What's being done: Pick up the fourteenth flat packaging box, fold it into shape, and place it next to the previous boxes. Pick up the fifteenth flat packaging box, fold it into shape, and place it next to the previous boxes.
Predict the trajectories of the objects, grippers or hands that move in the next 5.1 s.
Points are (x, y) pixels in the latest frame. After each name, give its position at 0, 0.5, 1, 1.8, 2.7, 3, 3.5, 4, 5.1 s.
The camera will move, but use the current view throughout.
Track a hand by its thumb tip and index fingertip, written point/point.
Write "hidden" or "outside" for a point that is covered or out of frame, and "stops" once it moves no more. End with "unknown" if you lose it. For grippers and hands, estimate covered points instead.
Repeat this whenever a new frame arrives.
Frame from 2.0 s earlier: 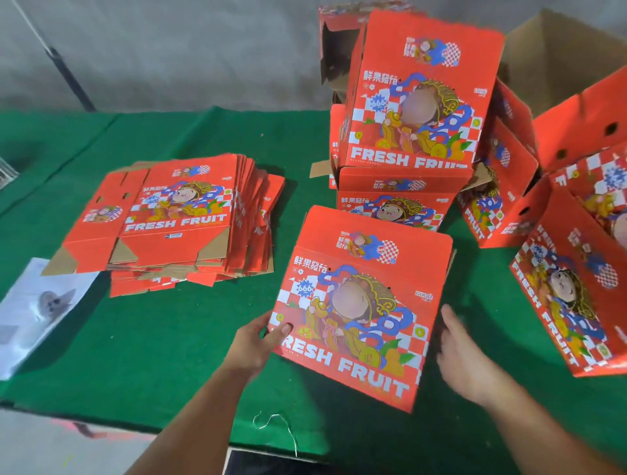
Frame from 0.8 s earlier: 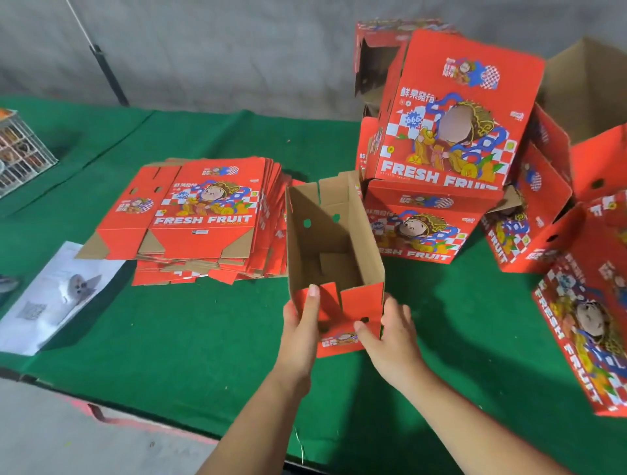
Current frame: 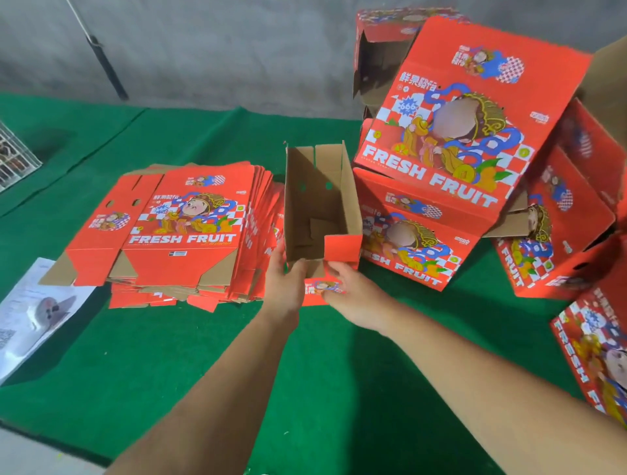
red Fresh Fruit cardboard box: (321, 225) (311, 214) stops
red Fresh Fruit cardboard box: (165, 223) (165, 223) (165, 223) (168, 216) (192, 247) (197, 246) (199, 204) (263, 208) (291, 223)
left hand: (305, 265)/(296, 241) (280, 282)/(280, 268) (227, 306)/(227, 280) (221, 268)/(184, 261) (162, 318)/(130, 275) (190, 330)/(180, 290) (227, 304)/(214, 268) (260, 265)/(269, 263) (280, 273)/(286, 278)
right hand: (320, 292)/(316, 268) (284, 306)/(280, 263) (273, 338)/(273, 305) (248, 309)/(261, 279) (279, 284)/(261, 276) (286, 290)/(266, 282) (320, 229)/(286, 236) (307, 256)/(378, 162) (330, 300)/(336, 313)

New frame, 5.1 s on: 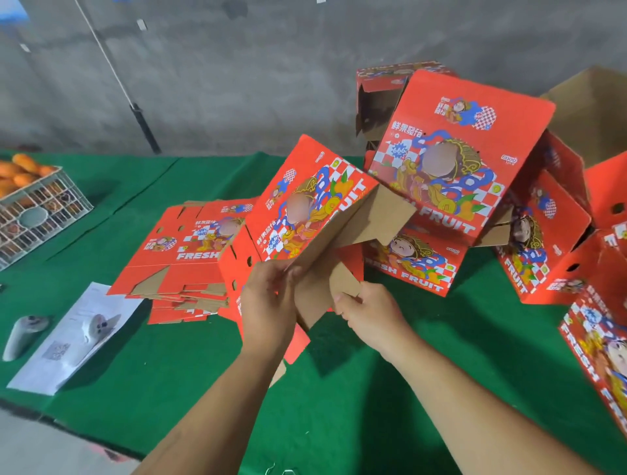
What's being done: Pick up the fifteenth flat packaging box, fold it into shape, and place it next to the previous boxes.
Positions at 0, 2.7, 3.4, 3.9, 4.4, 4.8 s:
red Fresh Fruit cardboard box: (304, 235) (374, 307) (409, 314) (405, 308) (405, 332) (375, 303)
left hand: (295, 269)/(300, 270) (365, 333)/(334, 294) (378, 390)/(338, 342) (333, 350)/(323, 328) (326, 309)/(332, 292) (301, 303)/(313, 305)
right hand: (338, 294)/(345, 307) (421, 257)/(427, 261) (408, 332)/(384, 282) (507, 332)/(473, 332) (526, 361)/(507, 348) (453, 309)/(456, 287)

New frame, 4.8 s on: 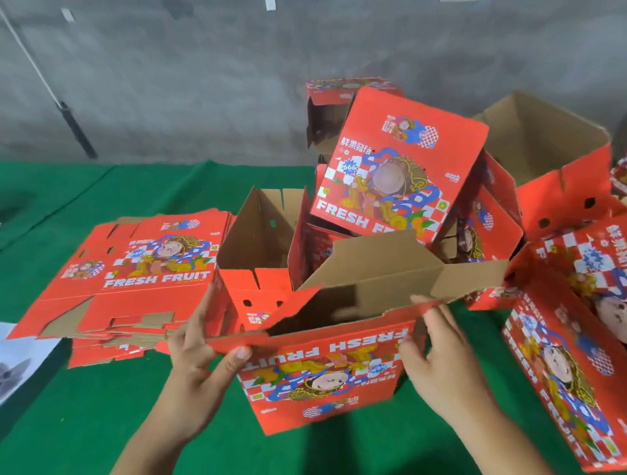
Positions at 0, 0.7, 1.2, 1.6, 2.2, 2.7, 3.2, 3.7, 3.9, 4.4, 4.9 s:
red Fresh Fruit cardboard box: (328, 338) (356, 336) (362, 349) (360, 343) (359, 342) (354, 362) (356, 363) (347, 362) (351, 364) (353, 375) (387, 359)
left hand: (244, 350)/(261, 346) (265, 320)/(281, 312) (265, 337)/(258, 297) (269, 328)/(278, 299) (299, 295)/(299, 251) (289, 297)/(284, 304) (321, 329)/(291, 286) (293, 308)/(281, 291) (289, 302)/(280, 295) (257, 303)/(271, 325) (302, 341)/(304, 328)
right hand: (406, 335)/(408, 312) (447, 296)/(429, 305) (456, 342)/(455, 350) (440, 339)/(486, 286) (442, 352)/(429, 298) (409, 352)/(397, 346) (365, 342)/(389, 279) (401, 302)/(404, 286) (419, 309)/(420, 308) (435, 343)/(431, 347) (473, 346)/(454, 336)

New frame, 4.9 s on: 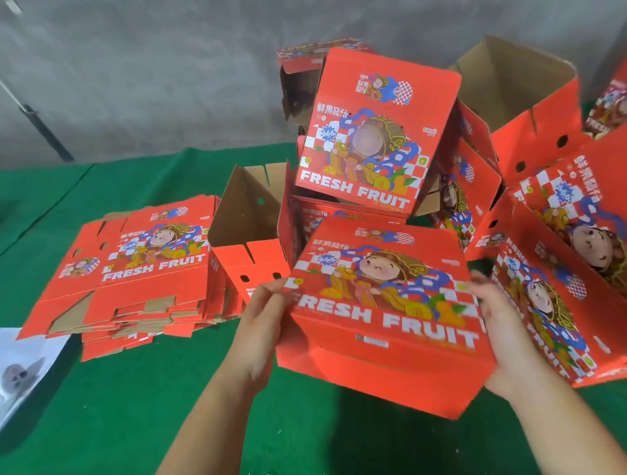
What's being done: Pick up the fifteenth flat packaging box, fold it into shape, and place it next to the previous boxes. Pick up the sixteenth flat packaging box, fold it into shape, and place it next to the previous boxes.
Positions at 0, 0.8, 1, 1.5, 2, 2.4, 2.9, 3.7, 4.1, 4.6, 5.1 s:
red Fresh Fruit cardboard box: (384, 313) (399, 319) (413, 320) (518, 287) (482, 253) (460, 232) (478, 226) stops
left hand: (298, 299)/(299, 288) (349, 315)/(315, 283) (356, 304)/(339, 275) (455, 272)/(437, 251) (472, 275)/(452, 257) (435, 275)/(439, 244) (427, 270)/(414, 258) (280, 311)/(292, 305) (190, 341)/(194, 330) (68, 293)/(52, 285) (116, 311)/(119, 283)
right hand: (460, 286)/(441, 278) (451, 342)/(459, 315) (458, 369)/(463, 339) (499, 385)/(514, 386) (438, 316)/(439, 297) (420, 305)/(422, 284) (443, 292)/(457, 269) (284, 313)/(277, 299) (208, 329)/(204, 320) (195, 276)/(195, 281) (201, 262)/(194, 272)

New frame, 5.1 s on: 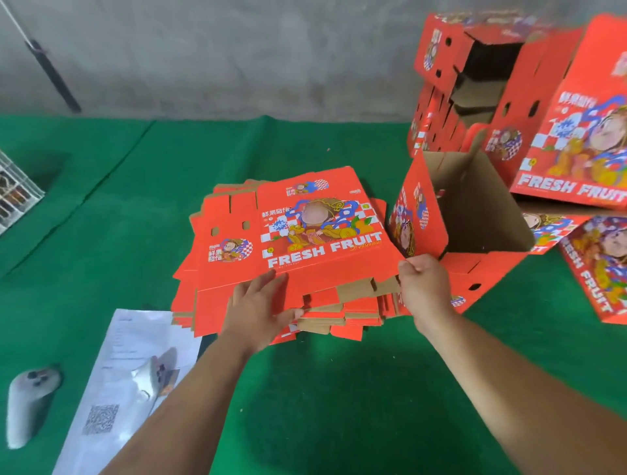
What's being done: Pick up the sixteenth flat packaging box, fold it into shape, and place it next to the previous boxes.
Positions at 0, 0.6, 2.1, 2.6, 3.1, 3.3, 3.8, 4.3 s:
red Fresh Fruit cardboard box: (294, 245) (320, 226) (499, 338) (509, 346) (498, 346) (522, 352) (515, 353) (519, 356)
left hand: (303, 308)/(284, 272) (296, 233)/(300, 234) (479, 307)/(491, 297) (551, 353)/(464, 313) (450, 328)/(414, 313) (538, 334)/(478, 311) (502, 351)/(505, 323) (527, 327)/(524, 312)
right hand: (404, 261)/(400, 272) (437, 200)/(435, 203) outside outside outside outside outside outside

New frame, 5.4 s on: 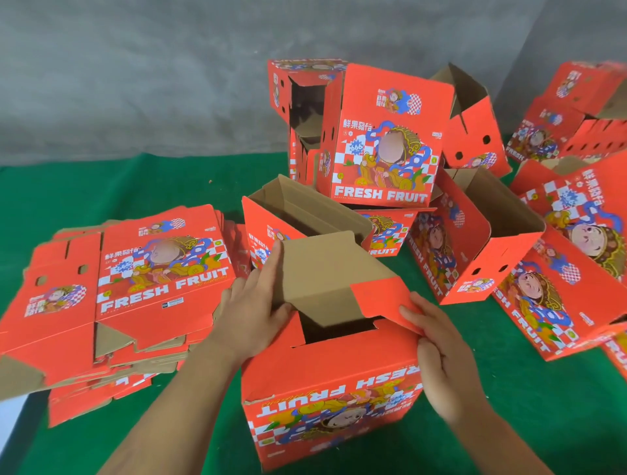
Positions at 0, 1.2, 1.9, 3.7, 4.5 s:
red Fresh Fruit cardboard box: (333, 353) (351, 376) (424, 376) (355, 116) (323, 142)
left hand: (295, 301)/(275, 238) (269, 286)/(282, 293) (322, 321)/(348, 337) (282, 159)/(251, 158) (274, 179)/(258, 191)
right hand: (422, 344)/(401, 313) (390, 285)/(390, 285) (502, 278)/(493, 281) (448, 172)/(467, 134) (357, 201)/(414, 182)

